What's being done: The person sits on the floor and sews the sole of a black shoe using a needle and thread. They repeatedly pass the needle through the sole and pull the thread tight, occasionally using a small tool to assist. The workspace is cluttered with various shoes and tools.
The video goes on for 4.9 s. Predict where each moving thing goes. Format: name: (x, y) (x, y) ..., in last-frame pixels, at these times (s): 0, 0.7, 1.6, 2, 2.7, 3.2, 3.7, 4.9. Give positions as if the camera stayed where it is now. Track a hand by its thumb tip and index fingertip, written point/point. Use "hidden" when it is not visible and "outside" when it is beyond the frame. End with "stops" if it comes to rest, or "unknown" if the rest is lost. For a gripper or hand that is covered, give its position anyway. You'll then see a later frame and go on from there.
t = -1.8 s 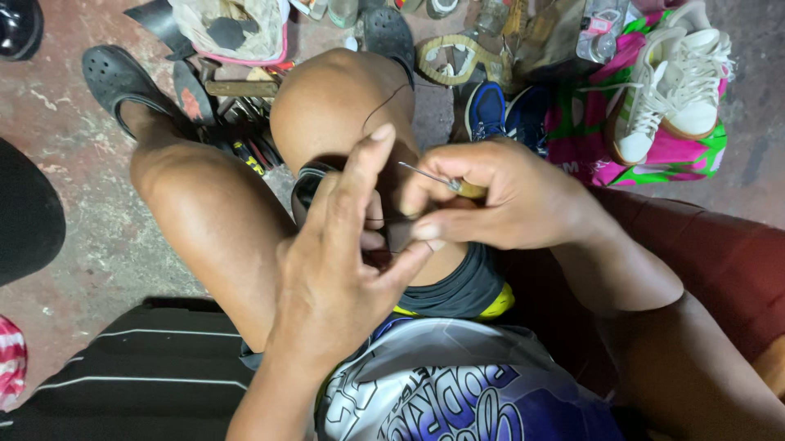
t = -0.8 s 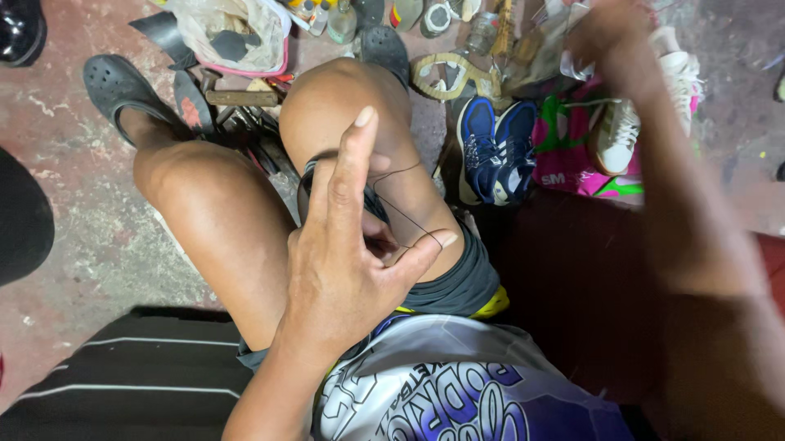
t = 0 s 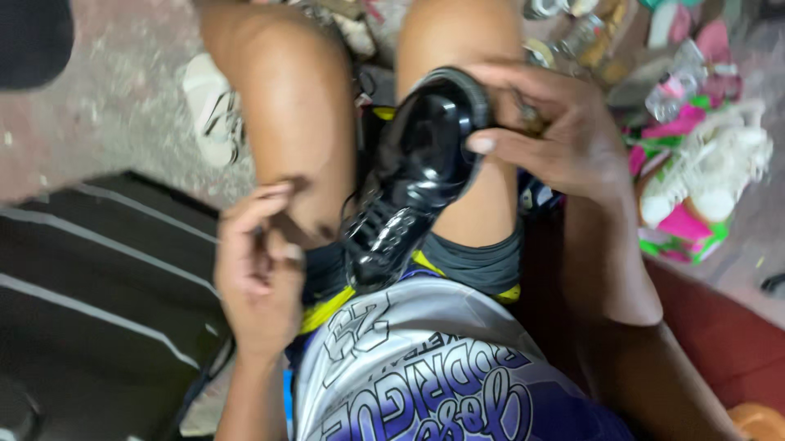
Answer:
black leather lace-up shoe: (415, 172) (419, 163) (409, 155) (416, 149) (392, 177) (379, 178) (376, 191) (411, 151)
wooden-handled sewing awl: (527, 113) (515, 118) (514, 102) (514, 109) (493, 133) (486, 135) (524, 75) (532, 126)
left hand: (301, 239)/(282, 195) (346, 274)/(327, 277) (266, 323)/(276, 322) (377, 271)/(367, 246) (350, 238)/(358, 242) (340, 237)/(337, 220) (352, 278)/(371, 241) (437, 171)/(336, 60)
right hand: (489, 144)/(484, 72) (463, 144)/(469, 86) (455, 144)/(467, 76) (459, 138)/(465, 70) (433, 156)/(450, 70) (444, 176)/(449, 105) (491, 89)/(491, 111) (560, 65)/(538, 88)

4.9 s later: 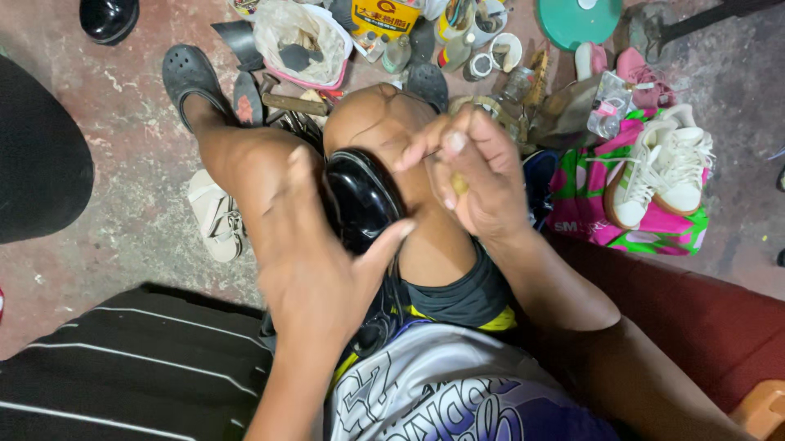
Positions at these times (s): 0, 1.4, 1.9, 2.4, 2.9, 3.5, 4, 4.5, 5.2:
black leather lace-up shoe: (365, 220) (336, 265) (357, 257) (413, 230) (420, 215) (430, 222) (427, 229) (390, 248) (371, 261)
wooden-handled sewing awl: (457, 181) (323, 267) (387, 246) (443, 227) (453, 226) (464, 225) (482, 228) (506, 233) hidden
black sewing thread: (383, 110) (383, 110) (383, 110) (383, 110) (383, 110) (383, 110) hidden hidden (224, 328)
left hand: (393, 231)/(286, 165) (321, 311)/(323, 174) (367, 306)/(335, 172) (457, 275)/(415, 159) (454, 259)/(430, 151) (449, 253)/(428, 158) (452, 255)/(433, 165) (279, 308)/(282, 269) (318, 303)/(300, 290)
right hand: (463, 132)/(455, 149) (365, 278)/(330, 262) (399, 270)/(361, 249) (485, 234)/(453, 220) (489, 228)/(454, 214) (510, 246)/(481, 223) (481, 240)/(480, 232) (344, 350)/(336, 298) (398, 273)/(390, 261)

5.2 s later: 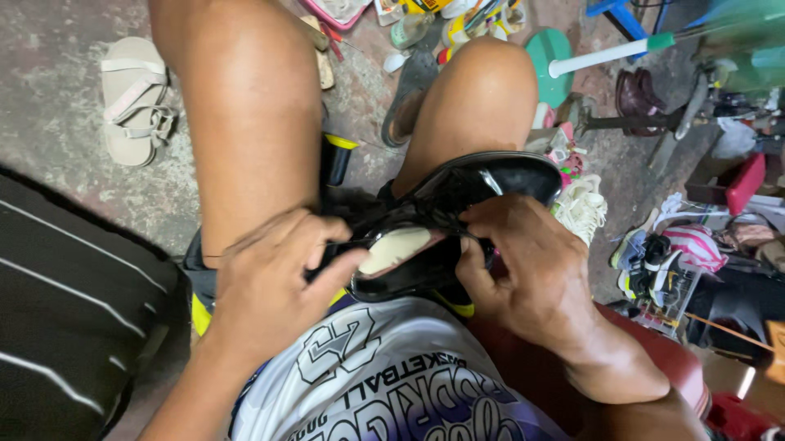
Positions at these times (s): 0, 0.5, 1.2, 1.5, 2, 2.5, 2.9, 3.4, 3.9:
black leather lace-up shoe: (448, 220) (473, 195) (487, 180) (489, 184) (484, 207) (471, 220) (453, 194) (447, 187) (446, 199)
wooden-handled sewing awl: hidden hidden hidden hidden (588, 215) (577, 210) (568, 205) (556, 200) hidden
black sewing thread: (215, 256) (267, 200) hidden hidden hidden hidden hidden hidden hidden
left hand: (359, 253)/(340, 233) (364, 247)/(377, 211) (450, 283)/(447, 270) (434, 244)/(433, 241) (412, 267)/(413, 255) (453, 248)/(460, 233) (441, 228)/(451, 205) (443, 219)/(457, 191) (428, 219)/(444, 197)
right hand: (469, 241)/(476, 225) (502, 216)/(515, 201) (490, 223)/(507, 207) (479, 230)/(496, 222) (449, 278)/(461, 262) (553, 205)/(567, 157) (550, 165)/(544, 140) (563, 212)/(544, 195) (552, 229)/(540, 203)

